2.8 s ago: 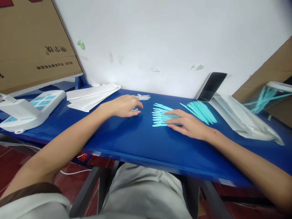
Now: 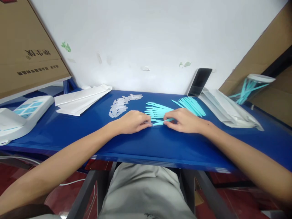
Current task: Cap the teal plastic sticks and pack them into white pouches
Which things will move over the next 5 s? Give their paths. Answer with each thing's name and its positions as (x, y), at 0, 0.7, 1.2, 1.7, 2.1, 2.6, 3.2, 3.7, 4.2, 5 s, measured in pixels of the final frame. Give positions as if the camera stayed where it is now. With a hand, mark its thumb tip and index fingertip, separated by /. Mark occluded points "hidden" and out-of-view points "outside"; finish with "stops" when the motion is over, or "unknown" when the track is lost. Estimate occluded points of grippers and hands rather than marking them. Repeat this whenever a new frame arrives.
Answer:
teal plastic stick: (165, 122) (161, 117) (160, 117) (160, 116) (160, 116) (166, 118) (163, 121) (162, 122) (160, 123) (162, 125)
small clear plastic cap: (150, 124) (150, 144) (152, 159) (155, 184) (148, 125) (151, 122) (152, 124) (151, 123) (152, 123) (152, 127)
left hand: (151, 124)/(147, 126) (166, 157)/(156, 165) unknown
right hand: (165, 122)/(165, 124) (164, 120)/(163, 119) (162, 117)/(164, 119) (164, 111)/(162, 108) (168, 112)/(166, 109) (168, 119)/(164, 118) (166, 121)/(166, 124) (163, 122)/(165, 127) (158, 124)/(157, 126) (165, 119)/(165, 122)

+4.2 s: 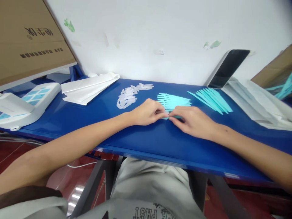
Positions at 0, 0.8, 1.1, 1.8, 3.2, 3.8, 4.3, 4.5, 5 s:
teal plastic stick: (177, 117) (184, 121) stops
teal plastic stick: (173, 111) (175, 110) (178, 109) (178, 112) (176, 113) (175, 115) (178, 115) (181, 110) (182, 115)
small clear plastic cap: hidden (161, 110) (161, 114) (161, 114) (161, 115) (162, 115) (166, 115) (168, 112) (167, 114)
left hand: (168, 115)/(160, 119) (162, 110)/(152, 115) (162, 114)/(151, 117) (163, 116)/(151, 118) (162, 117)/(153, 120) (163, 117)/(153, 120) (163, 117)/(153, 119) (152, 99)/(148, 102) (141, 94)/(141, 92)
right hand: (172, 118)/(170, 121) (181, 113)/(179, 117) (188, 112)/(186, 113) (179, 112)/(173, 112) (180, 112)/(175, 115) (171, 114)/(168, 118) (174, 114)/(169, 115) (183, 110)/(174, 111) (182, 108)/(180, 109)

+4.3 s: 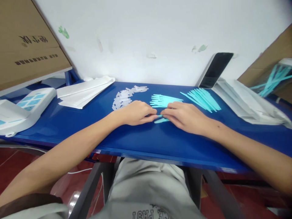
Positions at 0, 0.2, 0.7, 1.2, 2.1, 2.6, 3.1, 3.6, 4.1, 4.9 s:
teal plastic stick: (170, 116) (173, 110) (174, 116) stops
teal plastic stick: hidden hidden hidden hidden hidden hidden (169, 106) (170, 99) (171, 99) (173, 110)
small clear plastic cap: hidden hidden hidden hidden (144, 103) (145, 103) (151, 100) (152, 100) (156, 99) (161, 108)
left hand: (156, 118)/(147, 120) (145, 101)/(142, 104) (135, 97)/(136, 95) (145, 93)/(145, 84) (142, 104)/(144, 104) (145, 101)/(148, 102) (153, 100)/(150, 100) (154, 102)/(148, 103) (154, 103)/(154, 102) (145, 105)/(145, 103)
right hand: (166, 115)/(163, 116) (175, 111)/(167, 111) (174, 108)/(173, 110) (173, 109)/(171, 111) (175, 111)/(177, 113) (175, 110)/(181, 113) (178, 102)/(180, 104) (180, 100)/(175, 100) (179, 101)/(173, 101) (176, 109)/(171, 111)

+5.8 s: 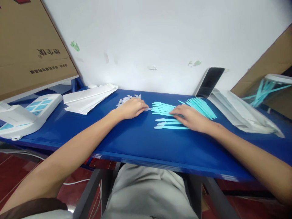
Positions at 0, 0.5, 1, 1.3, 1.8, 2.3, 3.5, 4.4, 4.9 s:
teal plastic stick: (167, 114) (167, 114) (169, 113) (168, 114) (169, 113) (169, 116) (171, 118) stops
small clear plastic cap: (149, 109) (148, 109) (148, 112) (150, 114) (153, 116) (156, 117) (160, 118) stops
left hand: (145, 109)/(148, 110) (145, 111)/(149, 109) (149, 113)/(144, 113) (151, 117)/(142, 116) (154, 118)/(145, 117) (155, 119)/(147, 118) (154, 118)/(151, 118) (148, 109)/(153, 110) (151, 112)/(150, 114)
right hand: (174, 116)/(168, 116) (175, 115)/(169, 116) (177, 115)/(170, 115) (177, 115)/(171, 116) (176, 113)/(172, 112) (172, 116)/(169, 117) (174, 115)/(170, 115) (175, 113)/(175, 116) (178, 111)/(172, 111)

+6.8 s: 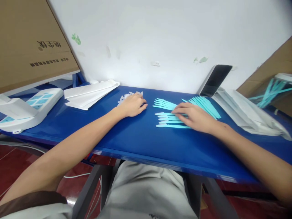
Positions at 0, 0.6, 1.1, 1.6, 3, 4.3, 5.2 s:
teal plastic stick: (167, 108) (167, 108) (167, 108) (172, 110) (172, 109) (172, 111) (172, 112)
small clear plastic cap: hidden hidden (147, 106) (153, 107) (156, 109) (160, 110) (159, 111)
left hand: (147, 104)/(145, 105) (146, 105)/(153, 101) (142, 105)/(145, 107) (153, 107)/(151, 108) (152, 109)/(154, 111) (157, 109)/(158, 102) (150, 107)/(150, 108)
right hand: (177, 115)/(170, 115) (175, 115)/(169, 113) (181, 113)/(170, 113) (178, 111)/(173, 113) (179, 109)/(175, 111) (175, 110)/(171, 111) (178, 110)/(173, 111)

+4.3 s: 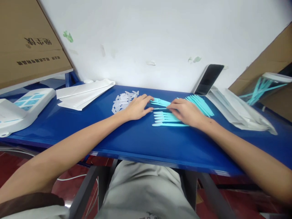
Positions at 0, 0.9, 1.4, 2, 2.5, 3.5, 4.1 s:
small clear plastic cap: hidden (148, 107) (148, 102) (149, 106) (150, 107) (156, 108) (156, 108)
left hand: (153, 108)/(154, 101) (146, 106)/(146, 108) (145, 105)/(150, 103) (147, 107)/(148, 108) (147, 107)/(148, 109) (133, 94)/(131, 99) (132, 98)/(131, 100)

